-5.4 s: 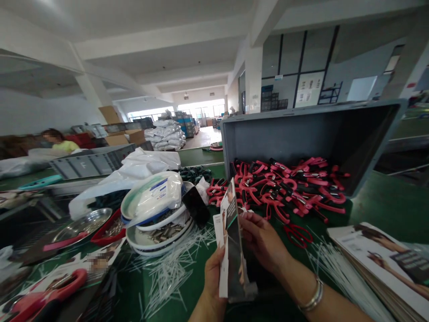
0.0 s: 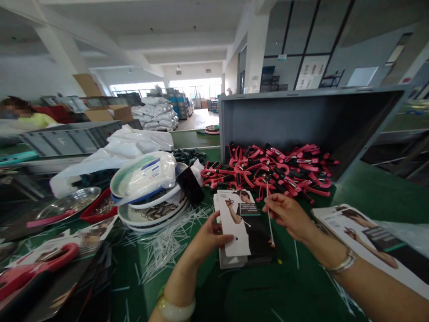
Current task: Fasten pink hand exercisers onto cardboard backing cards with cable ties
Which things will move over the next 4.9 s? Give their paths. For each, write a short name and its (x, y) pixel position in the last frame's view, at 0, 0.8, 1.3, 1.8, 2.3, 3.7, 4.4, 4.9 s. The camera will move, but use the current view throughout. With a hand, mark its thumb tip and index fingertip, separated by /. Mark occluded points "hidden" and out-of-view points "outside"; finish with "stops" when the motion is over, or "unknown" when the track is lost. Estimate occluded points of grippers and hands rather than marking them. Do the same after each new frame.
printed cardboard backing card: (243, 224) (243, 213) (247, 217) (245, 218) (245, 211) (246, 214) (240, 215) (245, 220)
white cable tie: (269, 216) (252, 228) (246, 212) (248, 204) (246, 198) (243, 201) (222, 220) (217, 222)
left hand: (237, 236)/(225, 212) (242, 227)/(230, 218) (247, 231)/(239, 228) (244, 230)/(239, 229) (237, 222)/(235, 222) (236, 202)/(233, 200) (222, 218)/(222, 219) (229, 230)/(224, 213)
right hand: (264, 200)/(266, 204) (256, 233)/(257, 240) (246, 231)/(251, 236) (250, 255)/(246, 234) (254, 234)/(250, 221) (256, 232)/(250, 219) (239, 241)/(235, 229) (266, 188)/(256, 188)

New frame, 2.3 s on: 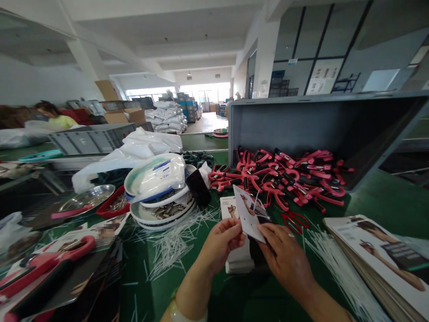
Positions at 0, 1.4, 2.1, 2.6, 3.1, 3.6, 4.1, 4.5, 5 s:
printed cardboard backing card: (253, 216) (254, 218) (247, 219) (252, 224) (256, 233) (251, 229) (252, 229) (253, 234) (254, 234)
pink and black hand exerciser: hidden hidden hidden hidden (260, 181) (247, 224) (246, 222) (248, 226) (249, 226)
white cable tie: (255, 202) (251, 206) (229, 223) (223, 226) (226, 227) hidden hidden hidden hidden
left hand: (245, 226)/(242, 226) (245, 206)/(241, 204) (229, 221)/(229, 222) (235, 234)/(230, 216) (243, 241)/(237, 219) (228, 225)/(228, 212) (235, 206)/(233, 199) (250, 209)/(254, 207) (255, 209)/(256, 209)
right hand: (262, 239)/(258, 226) (264, 238)/(258, 224) (246, 246)/(242, 233) (274, 194)/(264, 193) (262, 175)/(262, 175) (264, 245)/(256, 223) (260, 239)/(250, 234) (259, 233)/(253, 236) (260, 237)/(257, 240)

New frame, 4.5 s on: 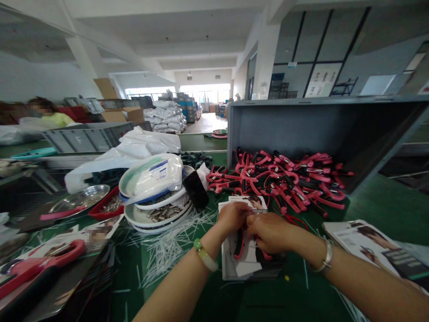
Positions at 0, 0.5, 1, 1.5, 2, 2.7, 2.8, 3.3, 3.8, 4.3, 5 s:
pink and black hand exerciser: (245, 231) (247, 230) (251, 230) (253, 231) (253, 231) (255, 233) (255, 233) (249, 223) (251, 225) (249, 226) (245, 223)
left hand: (249, 212)/(253, 210) (253, 213)/(254, 213) (251, 217)/(255, 218) (250, 216)/(254, 217) (251, 218)/(256, 218) (254, 217)/(255, 217) (253, 216)/(255, 217) (246, 223)/(244, 215) (251, 219)/(245, 215) (228, 218)/(222, 208) (232, 230)/(237, 227)
right hand: (257, 238)/(251, 241) (258, 242)/(255, 245) (255, 221)/(254, 225) (252, 223)/(253, 227) (253, 222)/(253, 226) (256, 223)/(253, 219) (254, 222)/(250, 221) (251, 217)/(249, 221) (259, 228)/(254, 232) (264, 246)/(255, 243) (241, 229)/(241, 231)

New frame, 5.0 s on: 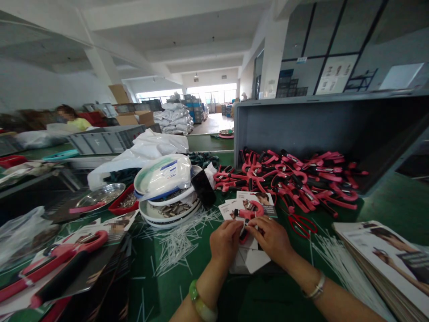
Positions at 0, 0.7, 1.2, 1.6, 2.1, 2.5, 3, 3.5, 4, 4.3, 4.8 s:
printed cardboard backing card: (253, 238) (252, 237) (251, 237) (252, 237) (250, 236) (247, 232) (244, 232) (245, 232) (248, 232) (249, 232) (252, 233)
red-handled scissors: (301, 224) (301, 224) (301, 224) (301, 224) (301, 224) (301, 224) (301, 224) (301, 224) (301, 224) (293, 220) (298, 223)
left hand: (238, 227)/(244, 225) (240, 227)/(246, 226) (244, 227)/(247, 223) (246, 228)/(249, 228) (245, 234)/(244, 224) (236, 227)/(233, 227) (236, 225)/(234, 221) (242, 227)/(237, 228) (242, 226)/(237, 229) (241, 227)/(237, 228) (252, 222)/(251, 223)
right hand: (248, 225)/(247, 228) (247, 225)/(249, 232) (248, 229)/(247, 231) (249, 225)/(247, 228) (258, 220)/(255, 222) (255, 243)/(253, 250) (248, 230)/(247, 231) (250, 232)/(250, 237) (262, 230)/(265, 241) (298, 223)/(292, 217) (299, 229)/(291, 218)

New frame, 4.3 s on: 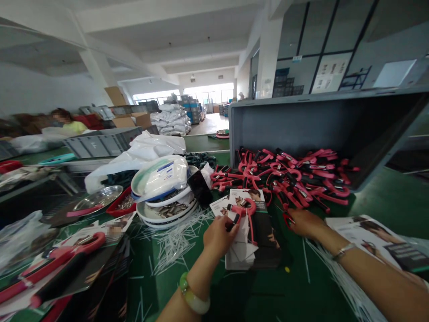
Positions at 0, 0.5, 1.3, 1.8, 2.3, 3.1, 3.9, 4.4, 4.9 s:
printed cardboard backing card: (244, 229) (247, 230) (246, 232) (247, 231) (246, 231) (244, 229) (243, 230) (66, 304) (112, 303)
pink and black hand exerciser: (243, 218) (247, 217) (245, 217) (246, 217) (244, 219) (244, 218) (235, 222) (70, 289) (116, 294)
red-handled scissors: (288, 216) (291, 219) (265, 218) (264, 220) (269, 223) (257, 217) (289, 208) (285, 218) (291, 227)
left hand: (237, 225)/(233, 226) (247, 220)/(247, 220) (244, 216)/(244, 223) (246, 217)/(245, 223) (223, 211)/(217, 205) (236, 223)/(233, 223) (219, 226)/(219, 223) (31, 307)/(32, 279) (120, 285)/(123, 271)
right hand: (293, 220)/(288, 214) (292, 224)/(285, 215) (278, 220)/(265, 214) (267, 220)/(256, 211) (267, 230)/(262, 222) (255, 239)/(253, 227) (280, 214)/(279, 208) (286, 225)/(281, 217) (284, 232)/(278, 225)

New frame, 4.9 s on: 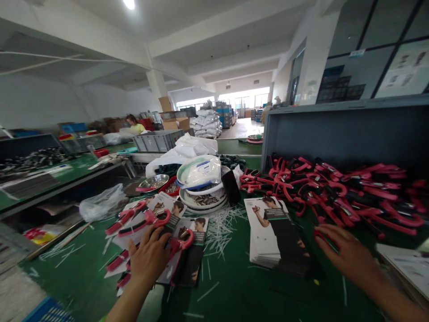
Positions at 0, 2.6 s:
printed cardboard backing card: (164, 256) (155, 279)
pink and black hand exerciser: (168, 250) (147, 272)
carded pink hand exerciser: (144, 224) (119, 231)
left hand: (170, 245)/(171, 236) (112, 248)/(127, 240)
right hand: (315, 241)/(309, 234) (169, 238)/(170, 230)

